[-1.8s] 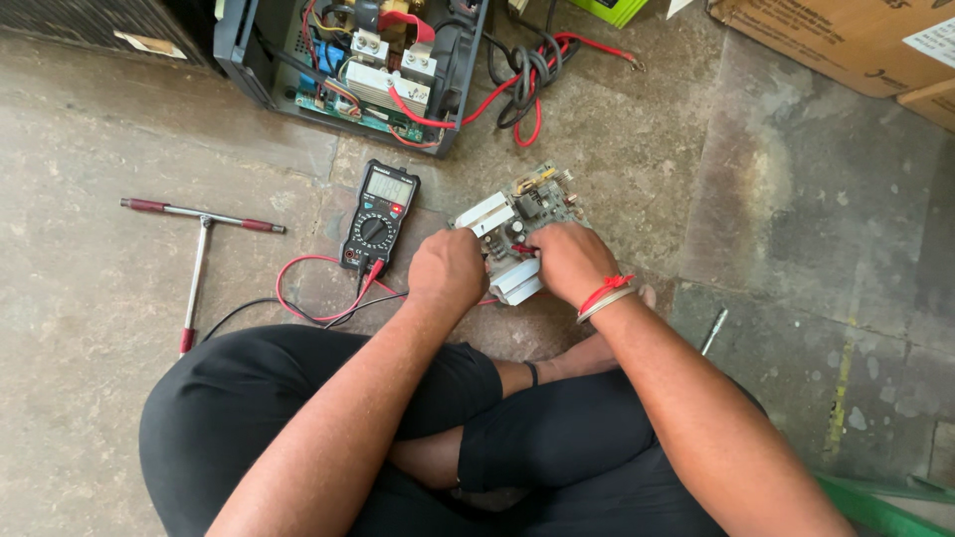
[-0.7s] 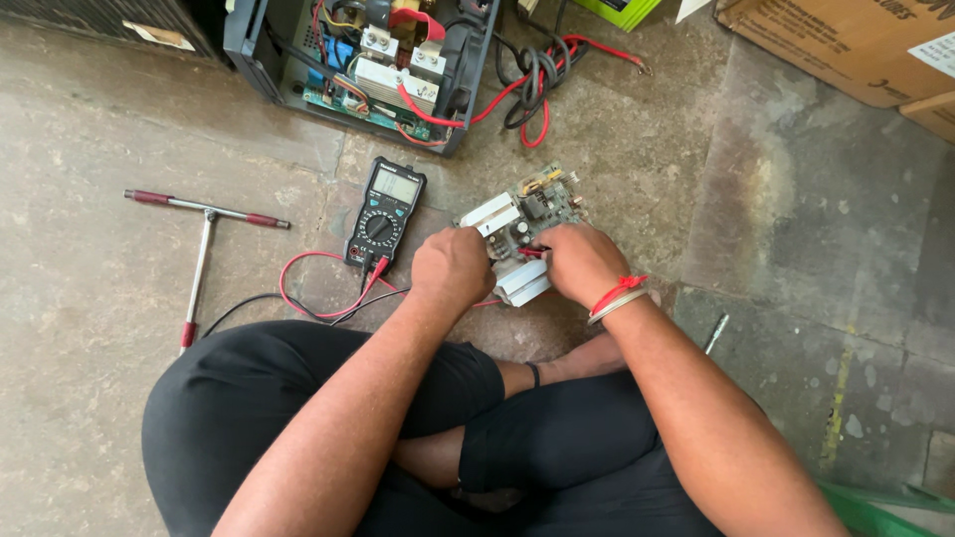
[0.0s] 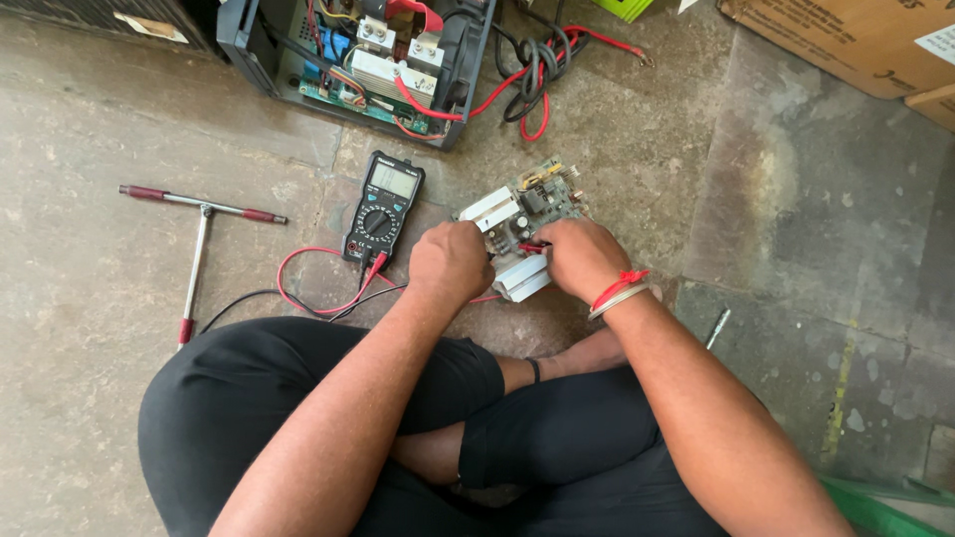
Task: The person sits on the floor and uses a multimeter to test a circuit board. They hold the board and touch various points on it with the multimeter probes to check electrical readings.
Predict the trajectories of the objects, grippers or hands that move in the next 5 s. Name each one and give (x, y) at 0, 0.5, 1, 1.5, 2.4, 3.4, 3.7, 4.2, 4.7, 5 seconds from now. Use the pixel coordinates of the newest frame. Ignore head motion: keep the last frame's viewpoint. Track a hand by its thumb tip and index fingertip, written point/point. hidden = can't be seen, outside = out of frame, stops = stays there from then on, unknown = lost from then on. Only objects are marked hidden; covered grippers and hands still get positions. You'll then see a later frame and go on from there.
red multimeter probe: (536, 248) (535, 249) (535, 250) (534, 248) (534, 247) (575, 224) (527, 247) (506, 258) stops
left hand: (482, 261)/(472, 253) (480, 260)/(473, 254) (480, 261)/(474, 254) (480, 262)/(474, 254) (478, 261)/(474, 256) (459, 260)/(456, 256) (457, 254)/(457, 253) (463, 248)/(462, 249) (477, 254)/(464, 252) (474, 254)/(465, 251)
right hand: (551, 250)/(534, 242) (549, 250)/(533, 243) (550, 250)/(537, 246) (550, 248)/(535, 245) (549, 249)/(534, 246) (590, 227)/(574, 212) (539, 247)/(529, 238) (522, 268)/(525, 258) (518, 271)/(527, 266) (518, 271)/(527, 268)

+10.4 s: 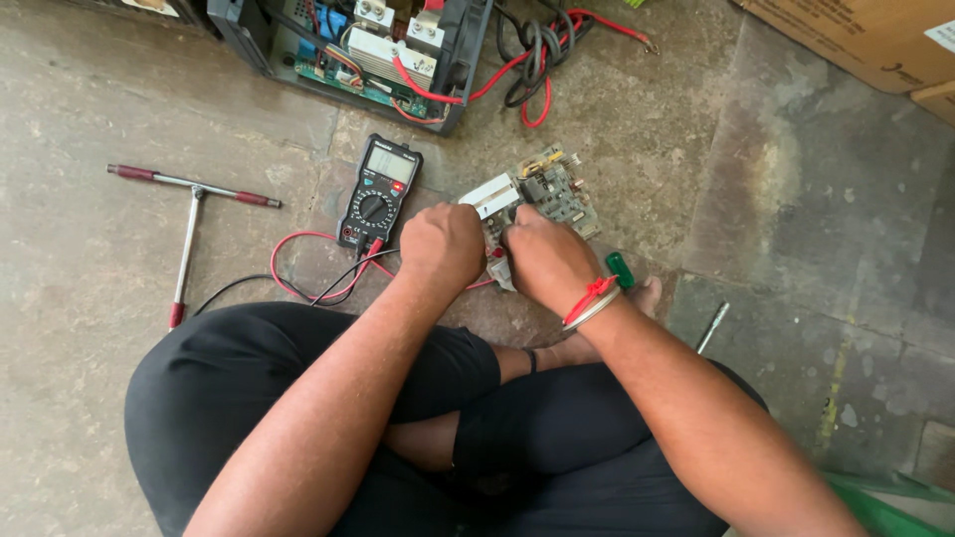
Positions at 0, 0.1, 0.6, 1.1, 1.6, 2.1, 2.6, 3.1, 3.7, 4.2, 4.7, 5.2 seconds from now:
red multimeter probe: (498, 252) (497, 254) (500, 252) (502, 251) (504, 247) (503, 248) (501, 249) (500, 250) (502, 249) (501, 248) (501, 248) (572, 207)
right hand: (524, 250)/(523, 253) (523, 250)/(524, 253) (523, 250)/(525, 252) (524, 249)/(526, 253) (528, 247)/(527, 247) (513, 268)/(510, 266) (511, 262)/(505, 261) (519, 248)/(521, 247) (525, 246)/(520, 243) (524, 249)/(510, 236) (520, 249)/(506, 236) (585, 214)/(575, 193)

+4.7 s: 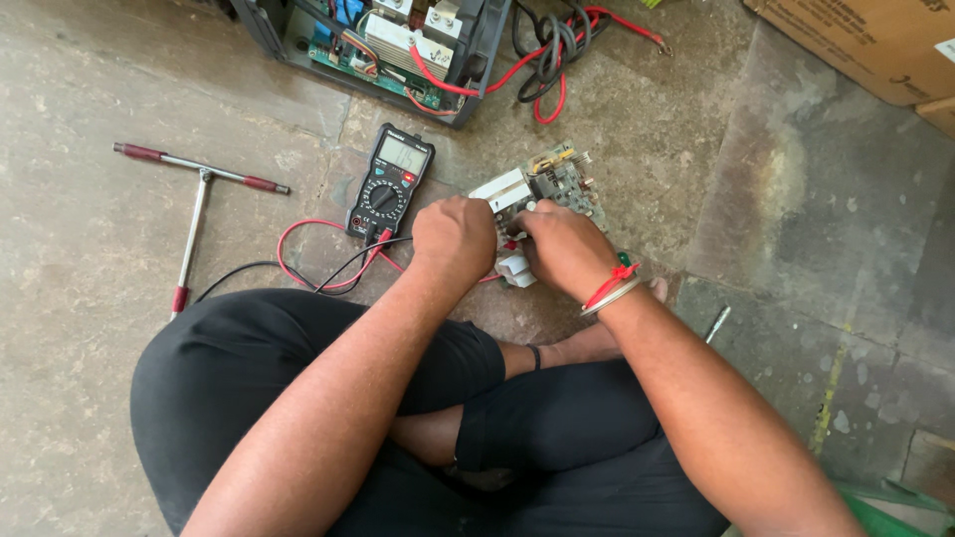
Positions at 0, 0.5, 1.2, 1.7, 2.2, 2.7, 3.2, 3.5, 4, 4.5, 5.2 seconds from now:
circuit board with silver heat sinks: (533, 213) (533, 213) (533, 213) (533, 213) (533, 213) (533, 213) (537, 208) (539, 206) (549, 234) (538, 233) (538, 233)
red multimeter probe: (512, 243) (586, 204) (578, 203) (574, 215) (553, 208) (585, 187) (581, 183) (579, 184) (571, 193) (563, 207) (555, 218)
black multimeter probe: hidden (488, 226) (497, 238) (497, 237) (494, 239) (499, 166) (496, 171) (513, 182) (506, 198) (517, 197) (515, 198)
left hand: (477, 229)/(475, 230) (475, 230)/(465, 219) (477, 243)/(474, 240) (478, 242)/(478, 239) (476, 242)/(471, 233) (494, 192)/(480, 175) (495, 188)/(488, 166) (518, 207)/(506, 169) (520, 207)/(497, 189) (505, 200)/(505, 195) (499, 200)/(503, 197)
right hand: (531, 245)/(518, 230) (599, 212)/(590, 190) (595, 215)/(587, 203) (594, 224)/(584, 217) (563, 213)/(560, 206) (600, 203)/(599, 191) (598, 199)/(601, 185) (593, 208)/(599, 200) (590, 204)/(593, 197) (580, 220)/(579, 209) (571, 233)/(575, 222)

